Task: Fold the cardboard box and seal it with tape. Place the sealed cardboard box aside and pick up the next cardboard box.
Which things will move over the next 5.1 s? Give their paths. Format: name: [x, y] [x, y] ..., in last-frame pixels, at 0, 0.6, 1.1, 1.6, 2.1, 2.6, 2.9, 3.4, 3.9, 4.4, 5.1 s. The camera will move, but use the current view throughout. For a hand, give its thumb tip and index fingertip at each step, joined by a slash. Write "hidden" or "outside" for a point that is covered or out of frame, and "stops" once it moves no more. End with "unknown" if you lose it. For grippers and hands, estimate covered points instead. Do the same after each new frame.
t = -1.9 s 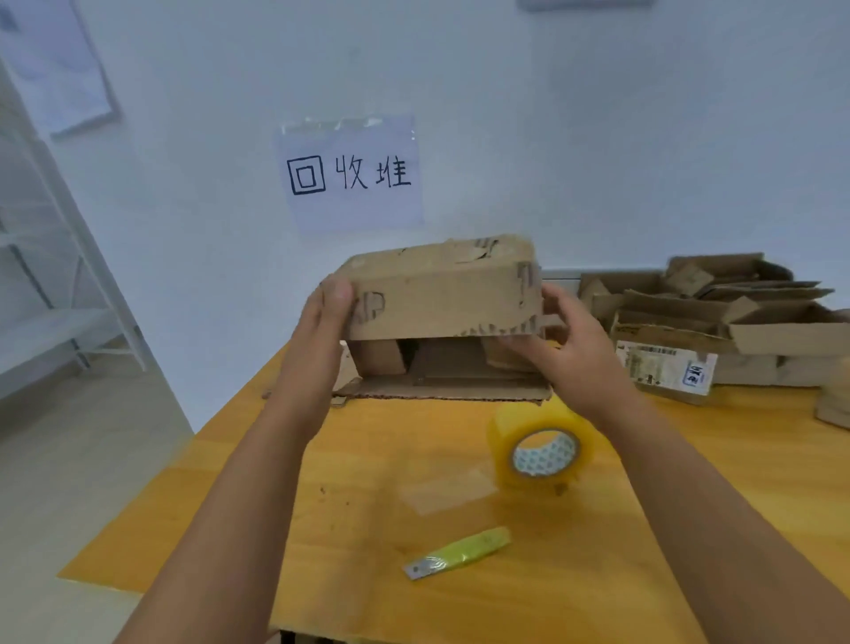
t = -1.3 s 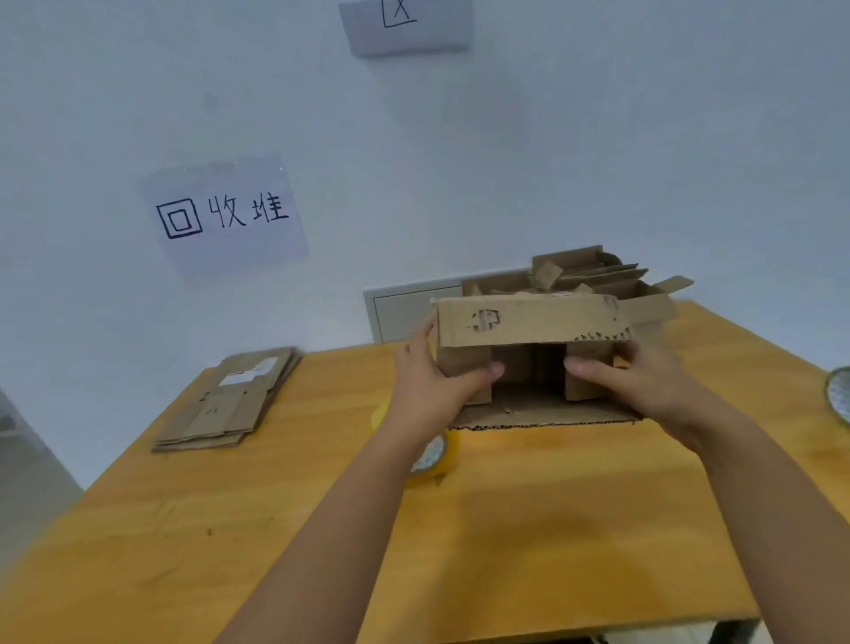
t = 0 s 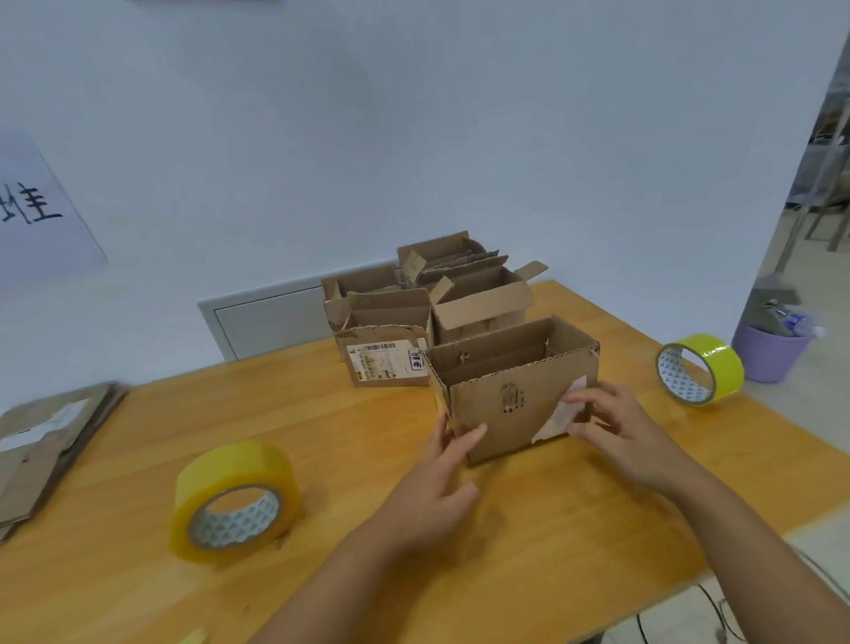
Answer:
cardboard box with torn white patch: [515, 389] [508, 352] [518, 342] stops
cardboard box with BAHA logo: [40, 445] [40, 445] [40, 445] [40, 445] [43, 458] [29, 458] outside outside outside outside [12, 591]
left hand: [479, 483]/[490, 422] [500, 434]/[487, 385] [313, 455]/[301, 408] outside [2, 531]/outside outside outside outside outside outside outside
right hand: [569, 428]/[556, 403] [525, 416]/[538, 365] [358, 417]/[376, 355] outside/[33, 408] [5, 565]/[42, 503] [7, 564]/[52, 516] [2, 557]/[54, 491] outside outside outside outside

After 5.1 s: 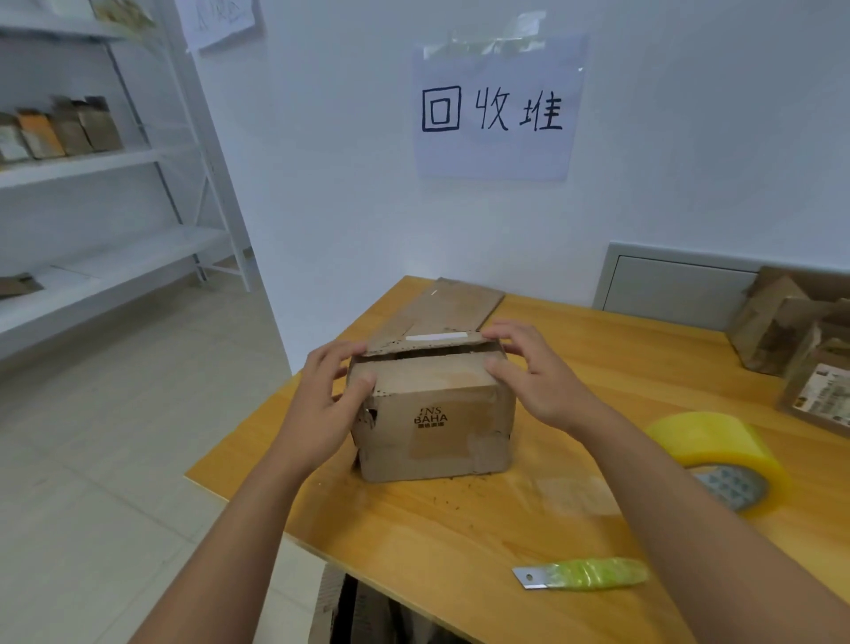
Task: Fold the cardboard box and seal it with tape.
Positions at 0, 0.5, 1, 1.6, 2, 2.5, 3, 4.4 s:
cardboard box with BAHA logo: [432, 405] [426, 405] [441, 421] [425, 417] [424, 414] [427, 416] [426, 416] [446, 417]
large roll of yellowish clear tape: [715, 465] [715, 465] [715, 465] [715, 465] [715, 465] [709, 486] [679, 469] [681, 399]
left hand: [368, 369]/[371, 341] [357, 365]/[368, 347] [381, 389]/[388, 370] [414, 407]/[392, 377] [427, 408]/[420, 376] [458, 412]/[426, 377] [458, 412]/[428, 373] [442, 429]/[435, 372]
right hand: [488, 358]/[476, 333] [481, 363]/[474, 340] [491, 381]/[484, 360] [454, 404]/[457, 366] [475, 399]/[483, 356] [615, 465]/[656, 442] [596, 434]/[624, 421] [645, 387]/[628, 320]

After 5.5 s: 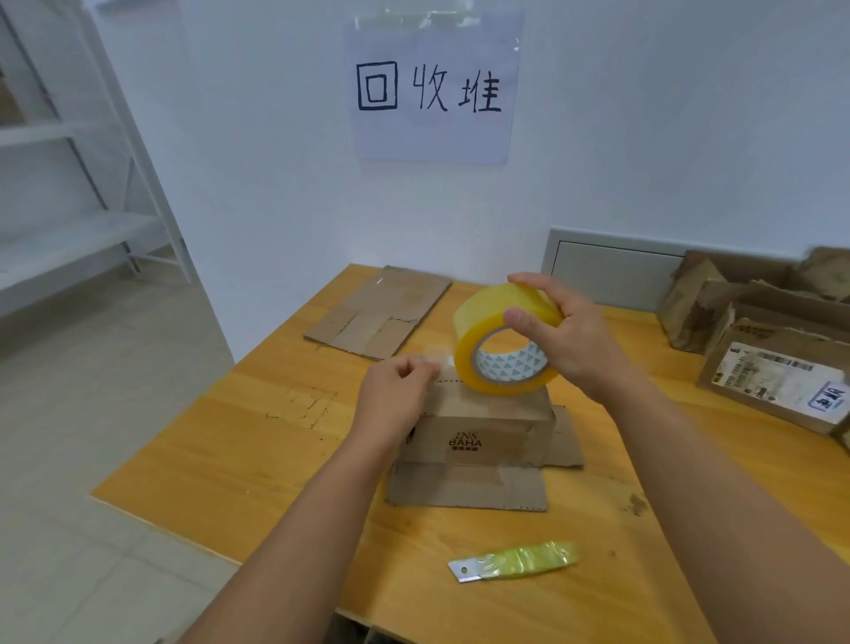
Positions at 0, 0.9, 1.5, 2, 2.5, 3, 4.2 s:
large roll of yellowish clear tape: [507, 340] [512, 342] [495, 344] [497, 346] [500, 346] [498, 345] [544, 349]
left hand: [436, 358]/[436, 380] [376, 354]/[382, 366] [371, 369]/[383, 391] [389, 380]/[400, 409] [419, 395]/[390, 368] [438, 390]/[390, 343] [455, 413]/[443, 363]
right hand: [505, 308]/[505, 276] [532, 347]/[545, 286] [513, 347]/[521, 305] [517, 352]/[525, 307] [502, 376]/[526, 339] [501, 373]/[525, 341] [550, 365]/[567, 346]

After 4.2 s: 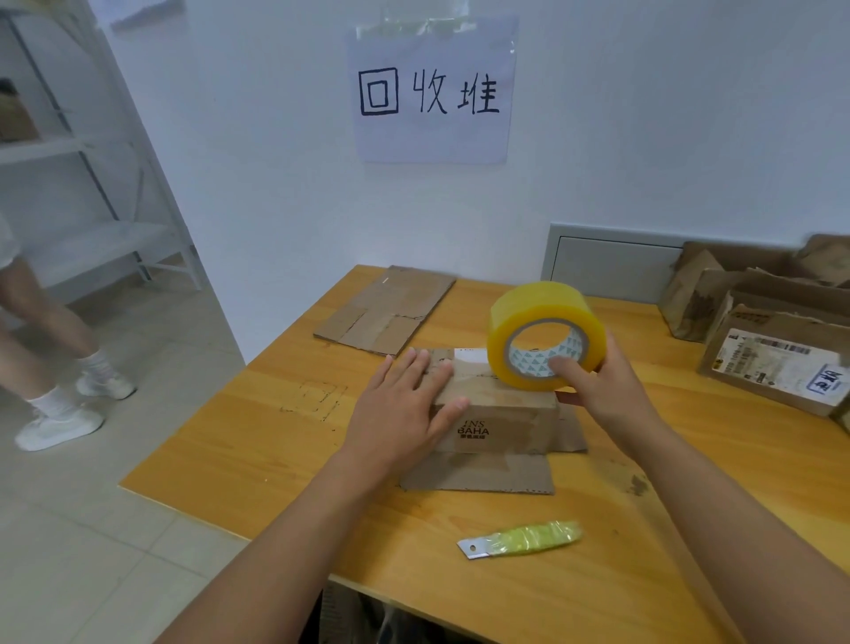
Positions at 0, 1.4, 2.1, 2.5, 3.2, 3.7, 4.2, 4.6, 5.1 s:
large roll of yellowish clear tape: [545, 337] [557, 338] [587, 345] [587, 345] [603, 370] [630, 375] [664, 407] [720, 415] [757, 421]
left hand: [461, 399]/[449, 355] [530, 405]/[495, 352] [531, 405]/[521, 360] [562, 416]/[525, 363] [554, 410]/[539, 377] [560, 401]/[564, 361] [560, 400]/[555, 376] [572, 401]/[554, 379] [557, 395]/[544, 373]
right hand: [551, 353]/[567, 335] [558, 359]/[569, 344] [611, 359]/[619, 353] [575, 366]/[582, 364] [613, 393]/[617, 390] [653, 394]/[664, 387] [681, 432]/[710, 419] [747, 439]/[782, 435] [805, 443]/outside

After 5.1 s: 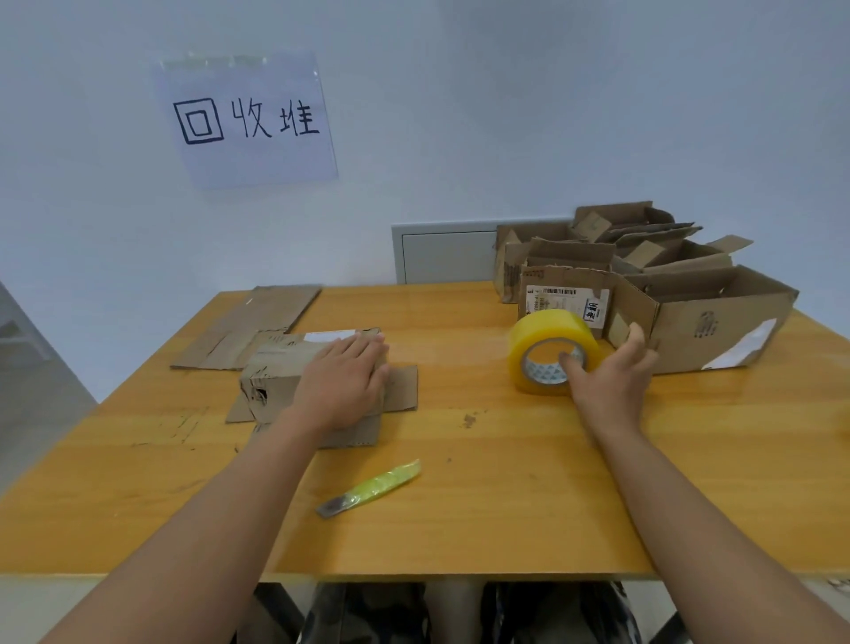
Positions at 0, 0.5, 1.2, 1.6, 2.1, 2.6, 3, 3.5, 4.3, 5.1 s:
cardboard box with BAHA logo: [313, 384] [313, 384] [309, 382] [309, 381] [309, 381] [309, 379] [309, 379] [307, 377] [308, 379] [244, 398]
large roll of yellowish clear tape: [552, 352] [518, 353] stops
yellow-green utility knife: [371, 489] [369, 488] [408, 332] [430, 353] [420, 357] [411, 363] [411, 370] [430, 448] [413, 468] [413, 468]
left hand: [386, 362]/[383, 349] [389, 370]/[385, 346] [381, 358]/[384, 353] [384, 369]/[383, 352] [385, 375]/[382, 343] [383, 376]/[377, 366] [384, 377]/[377, 350] [363, 362]/[378, 326] [381, 372]/[380, 345] [316, 384]/[318, 367]
right hand: [567, 356]/[632, 329] [385, 490]/[381, 472] [379, 359]/[402, 322] [411, 363]/[416, 345] [410, 364]/[404, 353] [405, 368]/[396, 353] [414, 367]/[393, 363] [442, 434]/[435, 431] [397, 353]/[402, 361] [379, 387]/[391, 377]

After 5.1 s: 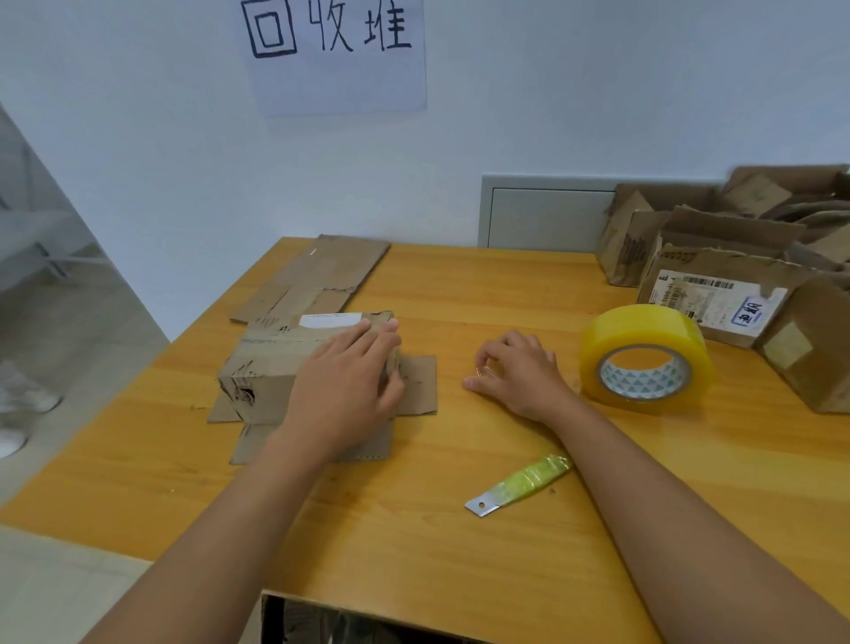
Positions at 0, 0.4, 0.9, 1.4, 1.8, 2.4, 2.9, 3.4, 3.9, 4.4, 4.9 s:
cardboard box with BAHA logo: [311, 378] [307, 380] [300, 387] [311, 385] [327, 392] [318, 404] [328, 288] [379, 332] [382, 330] [404, 320] [402, 324]
large roll of yellowish clear tape: [644, 359] [644, 359] [644, 359] [644, 359] [644, 359] [644, 359] [644, 359] [644, 359] [644, 359] [632, 371] [617, 359]
left hand: [394, 372]/[394, 348] [390, 375]/[393, 349] [368, 404]/[372, 390] [374, 395]/[361, 380] [361, 428]/[365, 399] [354, 433]/[356, 407] [335, 353]/[342, 322] [372, 349]/[373, 344] [369, 353]/[377, 352] [398, 342]/[399, 336] [388, 348]/[399, 339]
right hand: [462, 378]/[476, 367] [468, 369]/[473, 347] [388, 362]/[360, 338] [390, 379]/[380, 359] [391, 404]/[389, 384] [367, 420]/[352, 387] [372, 345]/[371, 306] [391, 351]/[388, 338] [397, 348]/[385, 334] [564, 335]/[595, 305] [574, 332]/[599, 315]

